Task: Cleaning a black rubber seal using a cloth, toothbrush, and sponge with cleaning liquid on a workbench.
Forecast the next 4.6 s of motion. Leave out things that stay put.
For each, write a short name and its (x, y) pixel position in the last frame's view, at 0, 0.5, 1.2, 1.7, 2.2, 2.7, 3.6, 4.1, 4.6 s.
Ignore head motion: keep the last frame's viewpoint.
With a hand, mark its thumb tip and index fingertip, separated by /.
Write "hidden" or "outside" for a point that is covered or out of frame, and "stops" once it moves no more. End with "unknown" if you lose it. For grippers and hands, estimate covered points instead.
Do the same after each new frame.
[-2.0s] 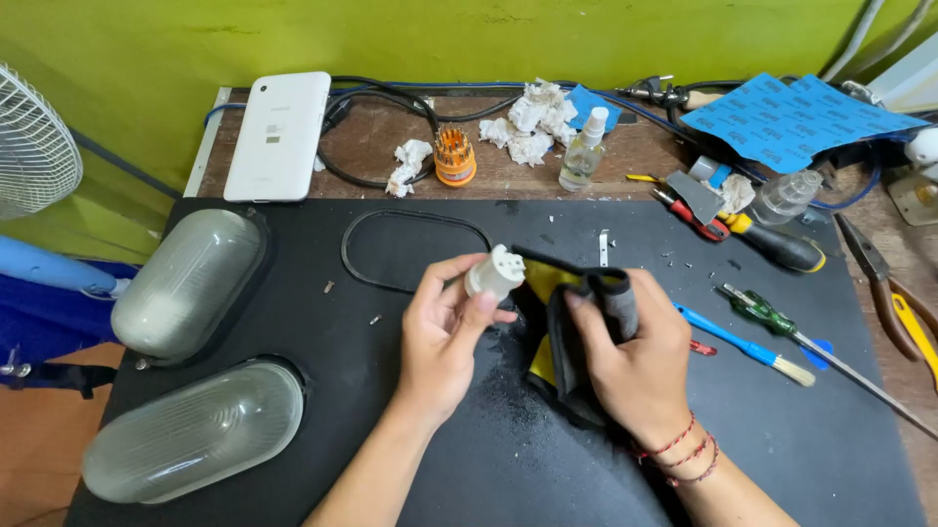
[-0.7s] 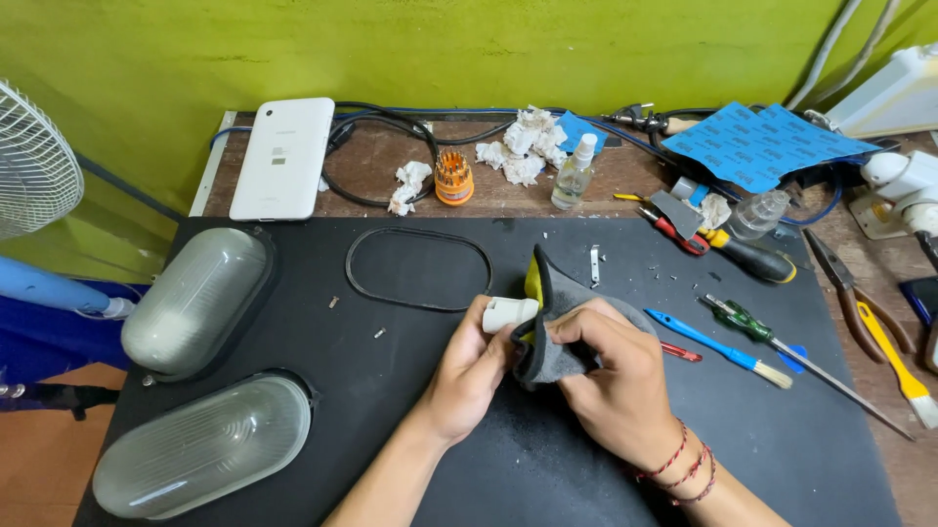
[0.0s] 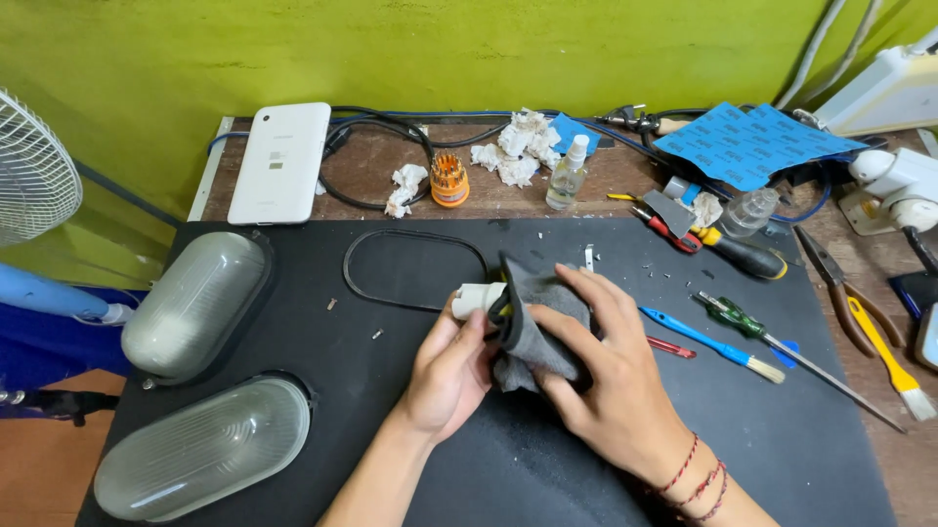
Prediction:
white lamp socket: (478, 302) (393, 277) (348, 277) (426, 280) (490, 300) (401, 290) (309, 268) stops
grey and yellow cloth: (539, 322) (544, 277) (375, 145) stops
black oval rubber seal: (416, 271) (416, 271) (416, 271) (416, 271) (416, 271) (416, 271) (398, 266) (429, 277) (526, 369)
left hand: (479, 314)/(496, 294) (391, 284)/(398, 276) (339, 283)/(354, 271) (428, 280)/(427, 302) (500, 313)/(469, 299) (258, 292)/(268, 289) (285, 316)/(256, 296) (368, 317)/(341, 295) (478, 351)/(458, 313)
right hand: (543, 364)/(528, 310) (588, 308)/(575, 277) (365, 83)/(378, 72) (447, 322)/(434, 254) (489, 320)/(495, 289) (396, 319)/(407, 283) (390, 262)/(377, 234) (468, 249)/(473, 245) (578, 337)/(575, 334)

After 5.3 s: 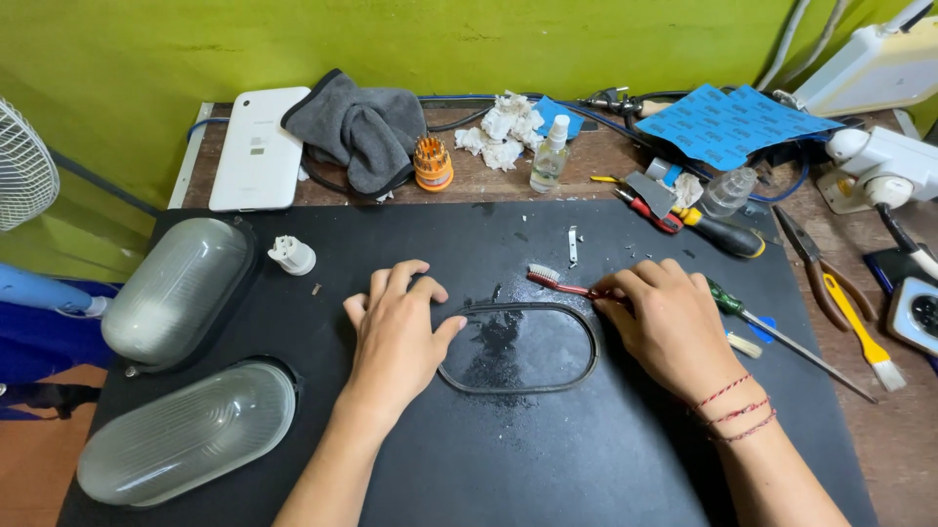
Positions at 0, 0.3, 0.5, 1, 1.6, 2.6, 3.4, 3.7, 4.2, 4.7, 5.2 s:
small clear spray bottle: (550, 155) (550, 155) (550, 155) (550, 155) (592, 281) (590, 305) hidden hidden hidden (544, 309) (549, 310)
left hand: (456, 324)/(444, 303) (473, 319)/(463, 296) (482, 309)/(471, 289) (477, 309)/(477, 304) (474, 305)/(477, 303) (462, 311)/(465, 309) (460, 310)/(465, 307) (458, 302)/(463, 303) (451, 293)/(459, 293) stops
right hand: (601, 307)/(604, 293) (590, 297)/(586, 270) (511, 338)/(514, 318) (533, 180)/(576, 126) (585, 304)/(565, 235) (591, 315)/(558, 269) (564, 300)/(538, 282) (562, 301)/(533, 283) (559, 299)/(529, 281) (542, 310)/(520, 292) (547, 311)/(530, 290)

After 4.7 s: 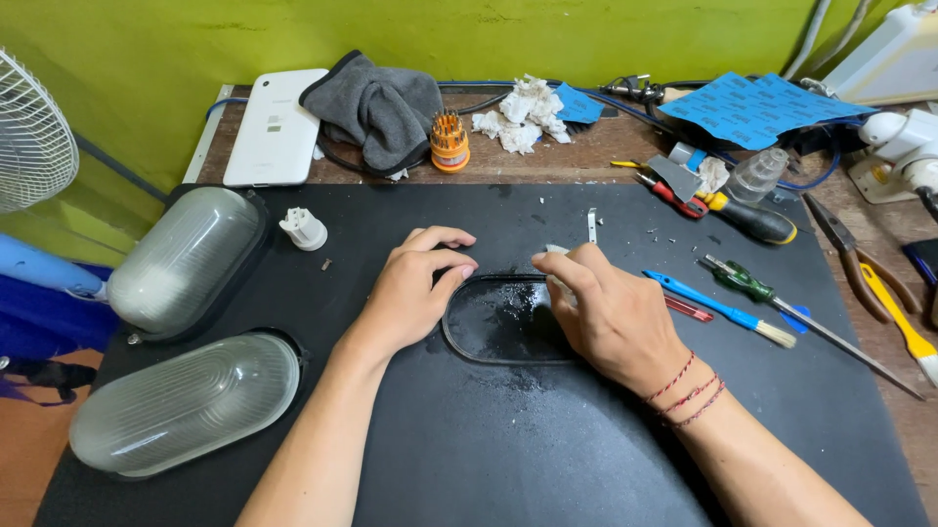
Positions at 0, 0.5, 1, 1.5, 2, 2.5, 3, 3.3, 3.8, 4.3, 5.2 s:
small clear spray bottle: (564, 278) (569, 279) (612, 258) (565, 338) (567, 334) (623, 351) (677, 367) (696, 364) (691, 346) (686, 317) (672, 298)
left hand: (465, 268)/(474, 269) (465, 267)/(474, 269) (464, 264)/(472, 263) (468, 280)/(471, 275) (471, 277)/(476, 279) (472, 279)/(475, 282) (476, 284)/(476, 281) (478, 282)/(478, 280) (460, 268)/(465, 266) stops
right hand: (562, 280)/(540, 255) (568, 280)/(551, 253) (596, 263)/(598, 219) (570, 334)/(543, 299) (565, 318)/(549, 293) (630, 341)/(612, 318) (677, 360)/(665, 335) (693, 360)/(683, 330) (683, 343)/(679, 313) (675, 314)/(677, 284) (668, 300)/(659, 263)

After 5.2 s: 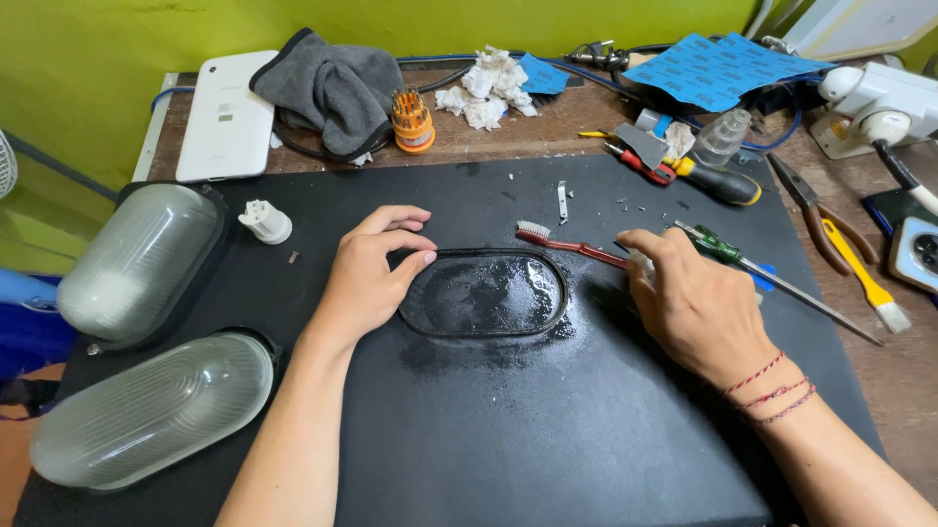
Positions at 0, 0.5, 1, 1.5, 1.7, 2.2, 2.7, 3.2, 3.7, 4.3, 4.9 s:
black oval rubber seal: (482, 293) (483, 294) (483, 289) (486, 282) (489, 254) (485, 263) (484, 286) stops
small clear spray bottle: (643, 266) (579, 238) (617, 227) (577, 243) (615, 221) (599, 266) (607, 251) (622, 232) (604, 245) (623, 250) (618, 261)
left hand: (431, 254)/(433, 249) (431, 254)/(433, 250) (433, 242)/(444, 236) (442, 242)/(443, 222) (437, 233)/(429, 216) (470, 320)/(454, 245) (426, 256)/(422, 241) (431, 257)/(419, 245) (433, 251)/(423, 250) stops
right hand: (640, 269)/(629, 232) (577, 239)/(563, 203) (606, 246)/(607, 190) (560, 265)/(561, 236) (576, 231)/(585, 195) (562, 283)/(555, 257) (590, 264)/(583, 242) (591, 247)/(614, 186) (603, 249)/(588, 222) (625, 257)/(602, 224) (622, 284)/(604, 251)

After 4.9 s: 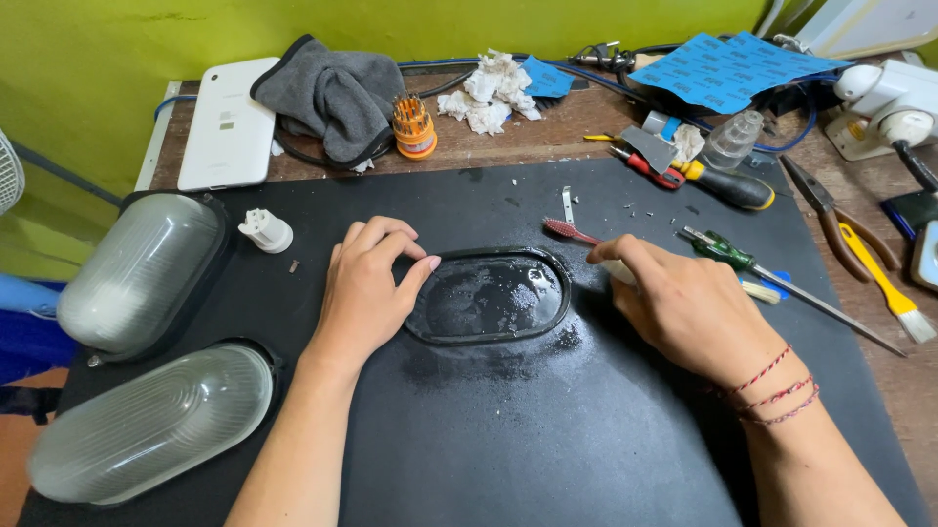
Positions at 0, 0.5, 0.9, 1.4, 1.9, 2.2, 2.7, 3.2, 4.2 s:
small clear spray bottle: (621, 272) (589, 294) (537, 316) (514, 318) (519, 312) (548, 283) (618, 242) (562, 181) (511, 114)
left hand: (432, 261)/(422, 263) (431, 262)/(419, 264) (431, 262)/(419, 264) (425, 262)/(418, 263) (413, 246)/(410, 266) (409, 240)/(412, 265) (423, 256)/(415, 260) (431, 264)/(421, 268) (439, 265)/(433, 258)
right hand: (626, 296)/(607, 261) (594, 311)/(570, 281) (539, 323)/(518, 303) (521, 316)/(485, 292) (530, 301)/(494, 273) (554, 278)/(524, 245) (603, 242)/(608, 204) (541, 207)/(539, 142) (596, 244)/(604, 222)

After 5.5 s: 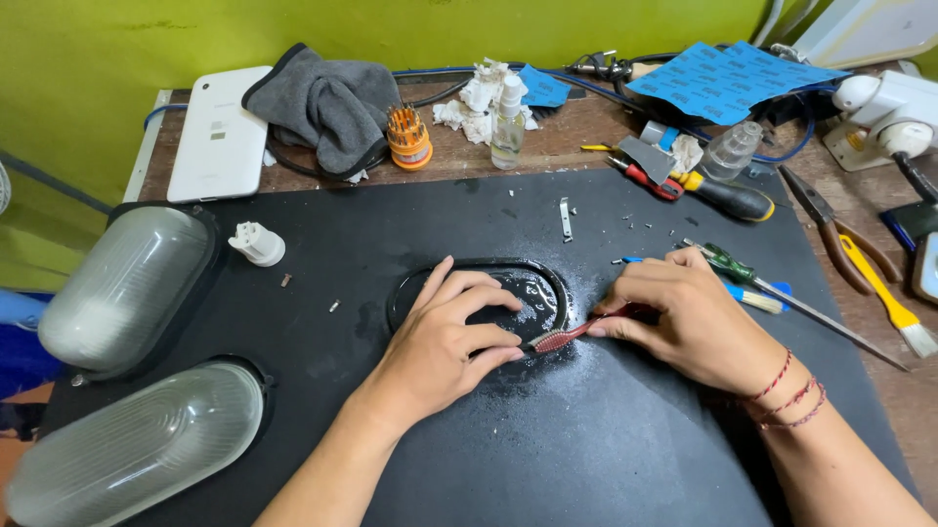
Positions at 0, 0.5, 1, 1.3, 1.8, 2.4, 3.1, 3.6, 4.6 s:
red toothbrush: (611, 318) (624, 304) (628, 299) (599, 323) (590, 327) (596, 313) (623, 310) (610, 311) (603, 308)
left hand: (522, 355)/(515, 353) (522, 355)/(518, 349) (522, 356)/(518, 350) (520, 354)/(516, 352) (519, 357)/(518, 354) (486, 355)/(481, 356) stops
right hand: (592, 334)/(606, 329) (605, 326)/(610, 318) (611, 317)/(616, 310) (578, 343)/(591, 337) (569, 349)/(582, 339) (577, 334)/(586, 320) (604, 336)/(609, 322) (593, 337)/(596, 321) (583, 327)/(593, 316)

